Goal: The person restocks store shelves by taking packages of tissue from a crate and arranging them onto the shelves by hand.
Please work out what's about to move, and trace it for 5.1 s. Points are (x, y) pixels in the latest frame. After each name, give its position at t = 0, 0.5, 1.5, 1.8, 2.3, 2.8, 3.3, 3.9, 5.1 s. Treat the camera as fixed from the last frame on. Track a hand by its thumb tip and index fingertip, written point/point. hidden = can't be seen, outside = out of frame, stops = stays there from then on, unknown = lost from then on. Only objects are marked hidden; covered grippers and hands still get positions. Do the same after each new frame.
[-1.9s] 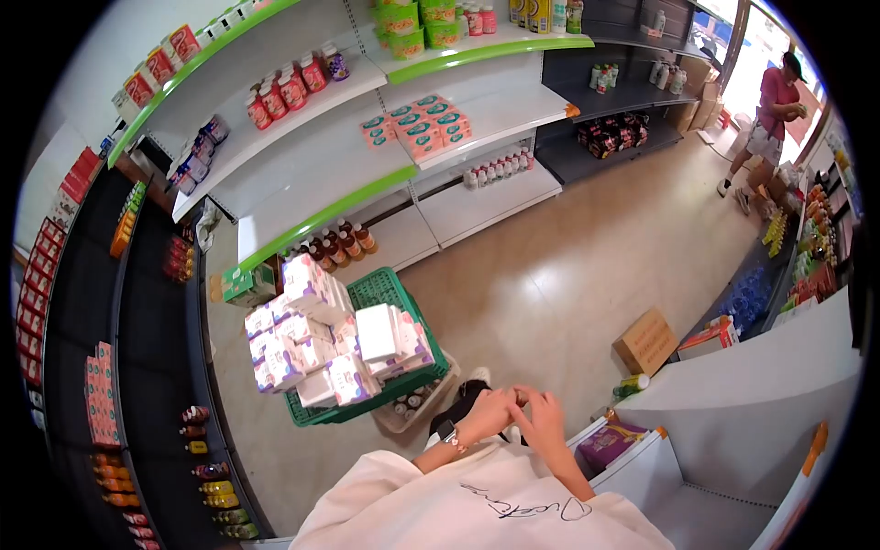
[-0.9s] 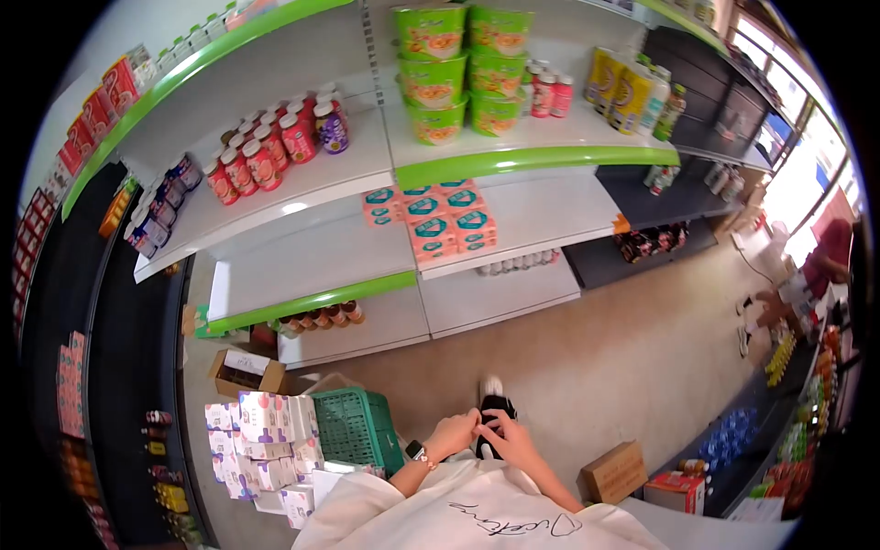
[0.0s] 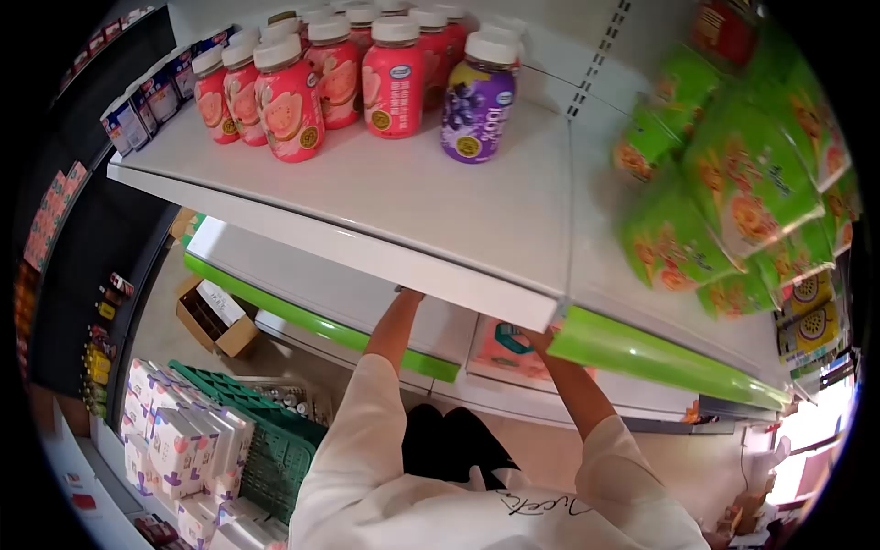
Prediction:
pink and teal tissue pack: hidden hidden outside outside hidden hidden hidden hidden (33, 255)
left hand: (440, 250)/(420, 244) (443, 249)/(431, 245) outside unknown
right hand: (503, 303)/(516, 281) (489, 291)/(498, 272) outside outside unknown

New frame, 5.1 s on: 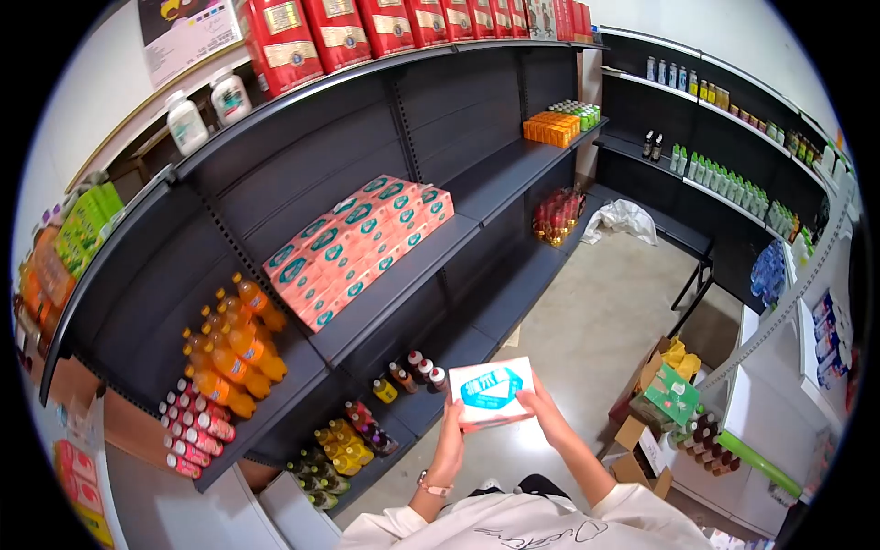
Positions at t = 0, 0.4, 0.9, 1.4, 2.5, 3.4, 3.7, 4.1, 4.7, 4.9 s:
pink and teal tissue pack: (492, 392) (525, 401) (506, 254) (473, 209) (418, 190) (419, 205) (425, 203) (423, 203) stops
left hand: (458, 402)/(463, 389) (504, 381)/(507, 386) (491, 228)/(480, 227) (463, 188)/(445, 180) (442, 169)/(424, 162) (450, 181)/(433, 163) (453, 185)/(436, 168) (451, 185)/(434, 169) (439, 193)/(430, 176) (437, 188)/(427, 181)
right hand: (521, 392)/(518, 369) (544, 379)/(539, 375) (521, 232)/(523, 225) (480, 180)/(481, 179) (431, 162)/(421, 164) (427, 172)/(422, 172) (421, 171)/(423, 171) (419, 175)/(423, 179) (428, 170)/(423, 164) (424, 176)/(415, 170)

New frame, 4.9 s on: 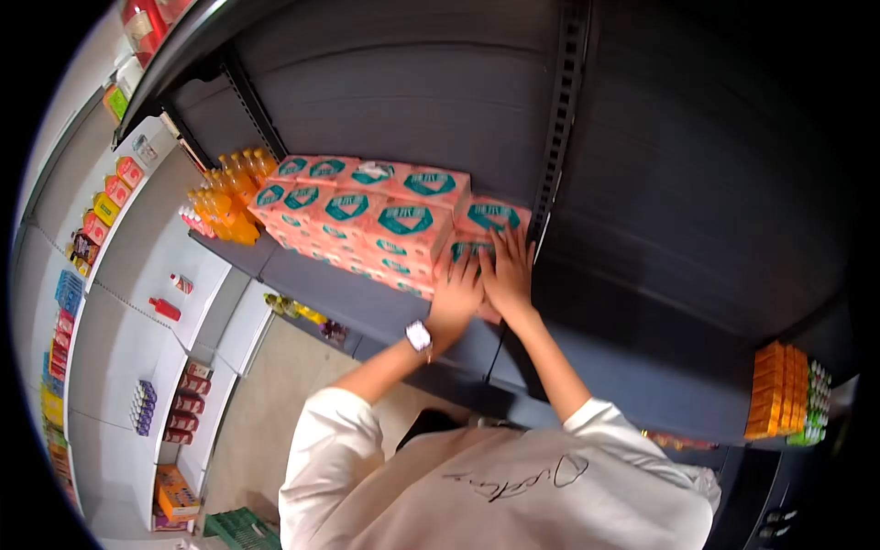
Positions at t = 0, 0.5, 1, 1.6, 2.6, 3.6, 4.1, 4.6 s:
pink and teal tissue pack: (473, 261) (484, 281) stops
white tissue pack with purple print: hidden hidden hidden hidden outside outside outside (194, 537)
left hand: (479, 287)/(481, 262) (432, 453)/(426, 438) (290, 480)/(281, 464) (243, 469)/(240, 459) (167, 442)/(169, 445) (156, 516)/(162, 525) outside (167, 532)/(178, 539)
right hand: (483, 250)/(496, 226) (414, 268)/(437, 233) (226, 450)/(207, 425) (216, 438)/(209, 431) (152, 450)/(151, 452) (146, 513)/(149, 516) outside (165, 541)/(172, 549)

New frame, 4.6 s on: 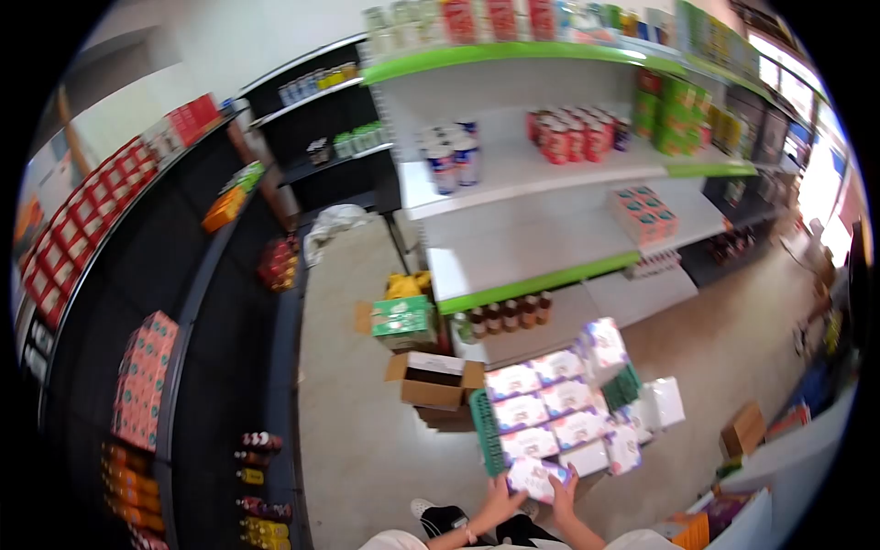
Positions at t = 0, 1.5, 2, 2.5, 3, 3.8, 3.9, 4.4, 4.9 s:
white tissue pack with purple print: (536, 478) (251, 502) (198, 486) outside outside outside outside outside outside
left hand: (525, 493)/(507, 472) (217, 508)/(217, 511) (167, 490)/(167, 507) outside outside outside outside outside outside
right hand: (551, 479)/(569, 464) (207, 486)/(215, 486) (167, 474)/(175, 477) outside outside outside outside outside unknown

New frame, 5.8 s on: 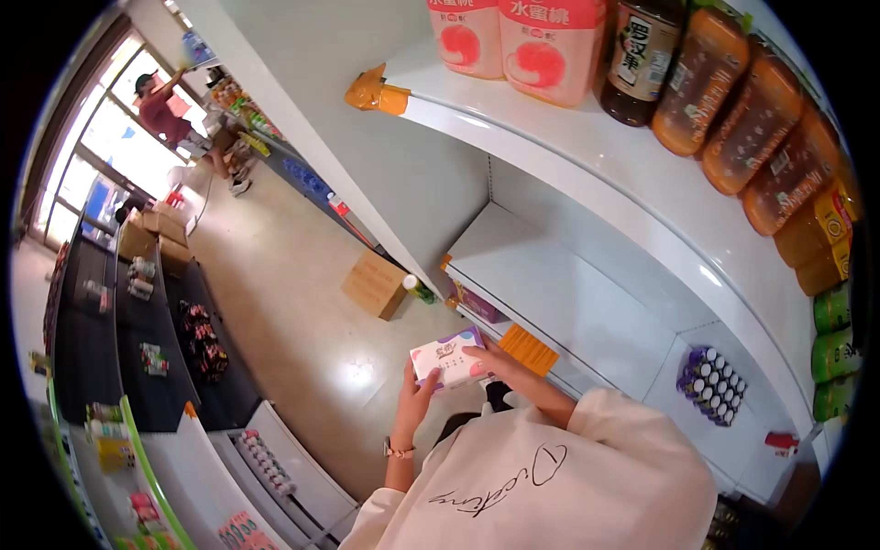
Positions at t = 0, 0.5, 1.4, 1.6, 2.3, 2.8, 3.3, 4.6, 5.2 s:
white tissue pack with purple print: (450, 360) (427, 332) (501, 234) (509, 223) stops
white tissue pack: outside outside outside outside outside outside outside (436, 328) (490, 247)
left hand: (437, 377)/(423, 359) (408, 328)/(414, 322) (485, 239)/(480, 227) (458, 286)/(460, 277) (365, 335)/(367, 332) (400, 493)/(406, 493) outside (419, 325)/(422, 319) (473, 250)/(478, 243)
right hand: (465, 354)/(464, 339) (438, 325)/(443, 327) (499, 245)/(517, 249) (464, 295)/(480, 291) (413, 455)/(418, 456) (378, 524)/(386, 524) outside (425, 350)/(452, 345) (483, 256)/(501, 255)

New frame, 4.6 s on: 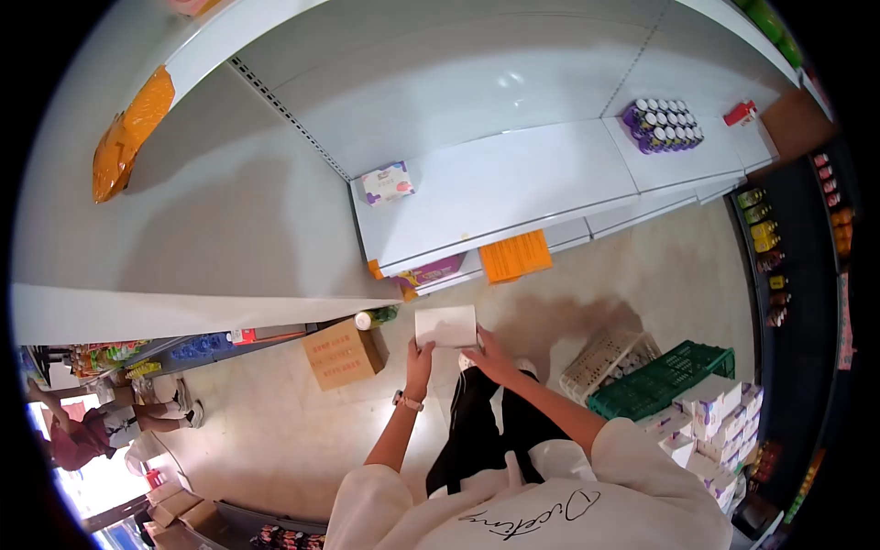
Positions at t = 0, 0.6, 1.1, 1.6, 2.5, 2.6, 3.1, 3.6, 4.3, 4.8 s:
white tissue pack: (445, 326) (395, 213) (392, 202) stops
white tissue pack: hidden hidden hidden (673, 459) (671, 459) (672, 464) (612, 469) (482, 392) (399, 236) (397, 231)
left hand: (433, 343)/(425, 335) (386, 232)/(383, 222) (429, 378)/(429, 379) (404, 411)/(405, 416) (674, 462)/(678, 445) (676, 467)/(681, 449) (602, 498)/(595, 476) (474, 424)/(459, 407) (391, 249)/(384, 249) (423, 381)/(423, 378)
right hand: (465, 355)/(477, 321) (401, 225)/(412, 208) (495, 330)/(503, 314) (591, 432)/(591, 428) (670, 490)/(673, 475) (673, 492)/(679, 475) (631, 494)/(636, 464) (508, 405)/(507, 374) (414, 243)/(423, 230) (482, 348)/(486, 340)

